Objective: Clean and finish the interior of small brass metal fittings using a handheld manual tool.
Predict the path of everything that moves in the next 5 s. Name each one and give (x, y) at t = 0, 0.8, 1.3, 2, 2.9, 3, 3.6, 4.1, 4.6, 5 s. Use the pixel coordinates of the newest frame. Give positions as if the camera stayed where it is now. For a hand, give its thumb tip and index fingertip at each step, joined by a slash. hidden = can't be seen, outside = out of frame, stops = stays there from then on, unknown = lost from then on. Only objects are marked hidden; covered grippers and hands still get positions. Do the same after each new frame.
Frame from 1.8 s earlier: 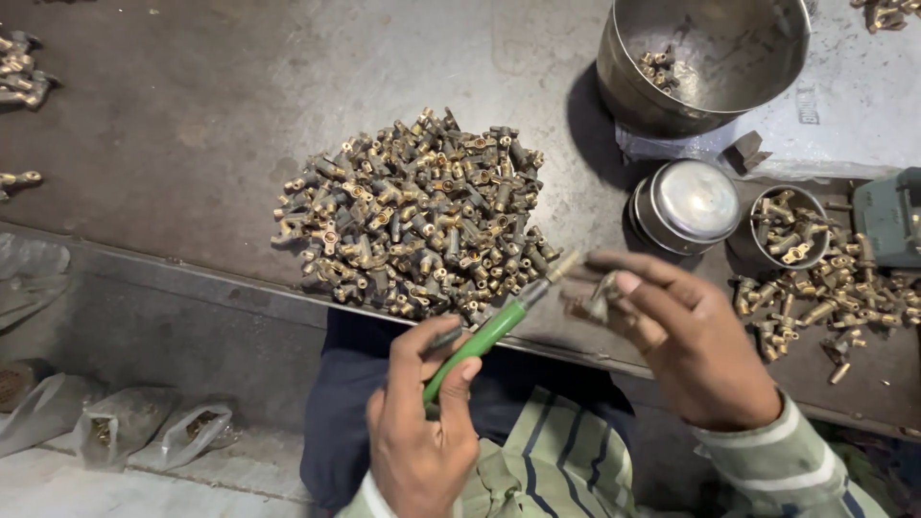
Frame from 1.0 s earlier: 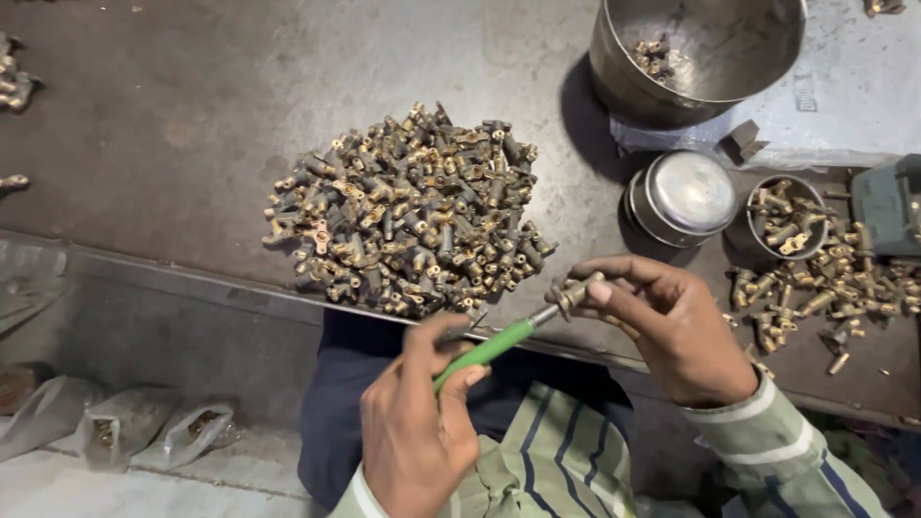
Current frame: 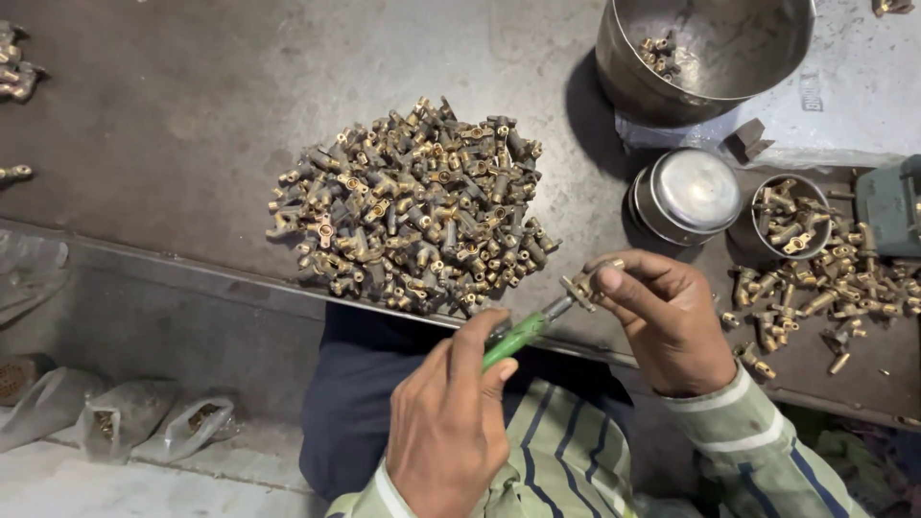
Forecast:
green-handled reaming tool: (509, 344) (500, 351) (505, 343) (497, 359) (510, 278) (479, 302) (454, 337) (386, 342) (414, 361) (527, 350)
small brass fitting: (589, 283) (583, 298) (617, 269) (586, 300) hidden hidden hidden hidden hidden hidden
small brass fitting: hidden hidden hidden hidden hidden hidden hidden (544, 246) (559, 239) (591, 294)
left hand: (497, 366)/(486, 308) (480, 353)/(479, 318) (491, 360)/(461, 318) (485, 368)/(458, 303) (511, 302)/(473, 239) (471, 330)/(434, 280) (444, 359)/(414, 295) (373, 362)/(365, 297) (400, 382)/(378, 327) (516, 371)/(505, 319)
right hand: (614, 279)/(599, 270) (609, 288)/(589, 281) (656, 261)/(628, 243) (604, 307)/(587, 284) (641, 321)/(626, 305) (623, 338)/(609, 328) (578, 304)/(586, 307) (622, 285)/(638, 299) (567, 254)/(569, 237) (606, 315)/(599, 307)

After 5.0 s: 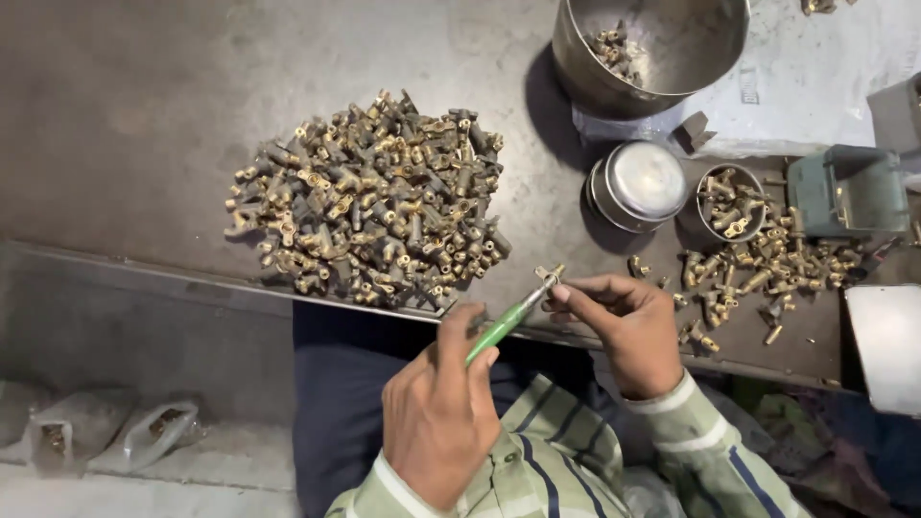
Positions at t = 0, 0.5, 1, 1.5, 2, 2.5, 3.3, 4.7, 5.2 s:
green-handled reaming tool: (494, 334) (468, 362) (439, 366) (511, 345) (621, 385) (627, 390) (620, 382) (486, 355) (486, 354)
small brass fitting: (551, 281) (517, 300) (498, 308) hidden hidden hidden hidden (578, 292) (582, 291)
left hand: (484, 354)/(472, 306) (450, 380)/(435, 334) (434, 378)/(408, 334) (506, 367)/(469, 299) (517, 376)/(519, 295) (517, 363)/(532, 284) (520, 377)/(530, 297) (457, 369)/(441, 320) (459, 370)/(443, 323)
right hand: (565, 299)/(558, 292) (523, 334)/(532, 322) (528, 298)/(519, 269) (536, 330)/(506, 311) (588, 345)/(557, 310) (598, 342)/(556, 313) (600, 329)/(554, 304) (606, 273)/(574, 248) (610, 261)/(582, 249)

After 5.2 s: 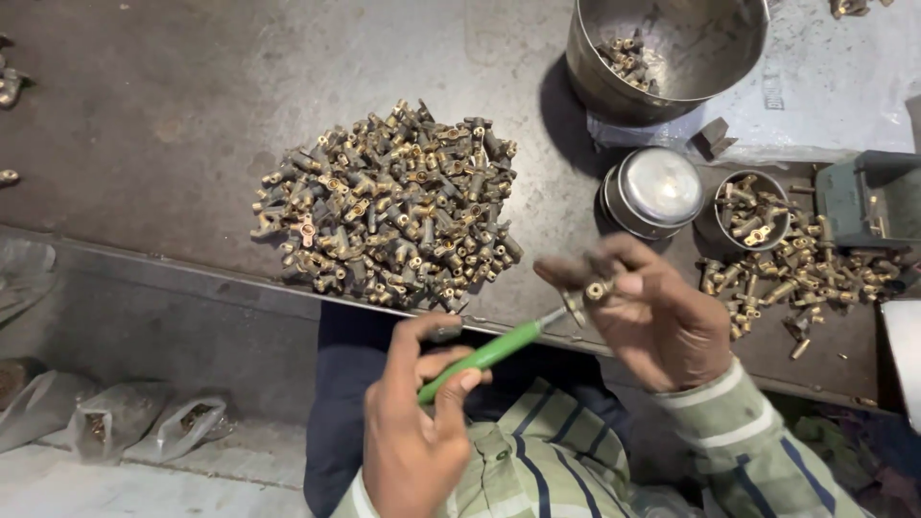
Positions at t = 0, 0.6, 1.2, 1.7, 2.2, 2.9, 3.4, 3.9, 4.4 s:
green-handled reaming tool: (491, 353) (506, 341) (505, 339) (488, 341) (465, 319) (418, 313) (486, 319) (462, 341) (467, 380)
small brass fitting: (587, 294) (587, 275) (601, 262) (567, 293) (716, 47) hidden hidden hidden hidden
small brass fitting: hidden hidden hidden hidden hidden (522, 241) (555, 269) (528, 288) (536, 341)
left hand: (464, 366)/(450, 320) (497, 356)/(483, 312) (494, 356)/(475, 315) (467, 358)/(461, 323) (454, 338)/(431, 286) (411, 328)/(378, 287) (477, 336)/(464, 286) (454, 350)/(433, 308) (453, 391)/(440, 333)
right hand: (615, 264)/(587, 251) (608, 270)/(590, 262) (638, 248)/(612, 236) (592, 281)/(575, 277) (833, 5)/outside (530, 253)/(534, 238) (574, 277)/(564, 260) (550, 295)/(531, 277) (543, 314)/(515, 314)

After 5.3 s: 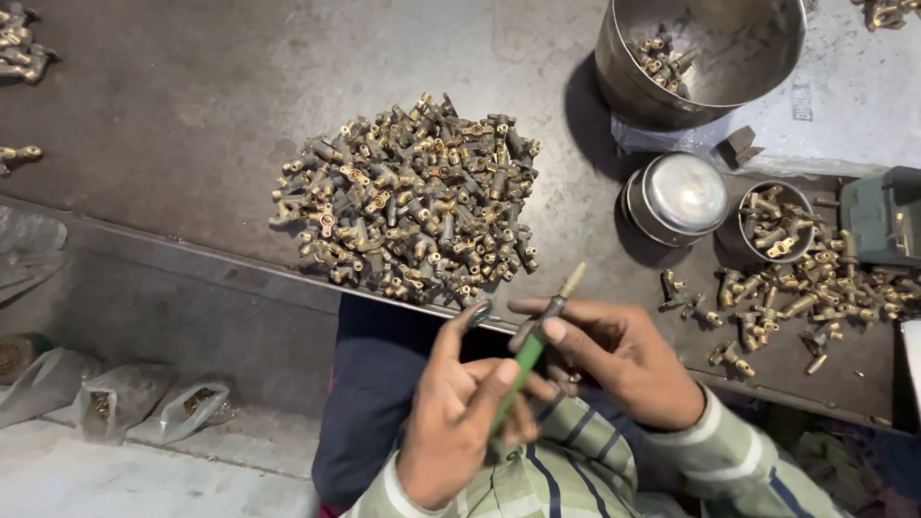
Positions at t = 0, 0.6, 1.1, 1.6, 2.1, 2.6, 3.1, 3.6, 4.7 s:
green-handled reaming tool: (525, 360) (646, 402) (653, 415) (523, 300) (513, 318) (501, 342) (512, 337) (511, 337) (483, 304)
left hand: (508, 365)/(482, 304) (533, 375)/(545, 290) (498, 361)/(547, 288) (508, 338)/(474, 282) (480, 357)/(508, 315) (473, 354)/(463, 307) (487, 350)/(476, 303) (499, 346)/(488, 310) (472, 312)/(473, 253)
right hand: (555, 323)/(524, 306) (606, 351)/(582, 318) (604, 352)/(571, 321) (569, 272)/(551, 272) (613, 249)/(588, 241) (612, 290)/(589, 256) (610, 271)/(594, 252) (624, 258)/(604, 249) (666, 241)/(636, 238)

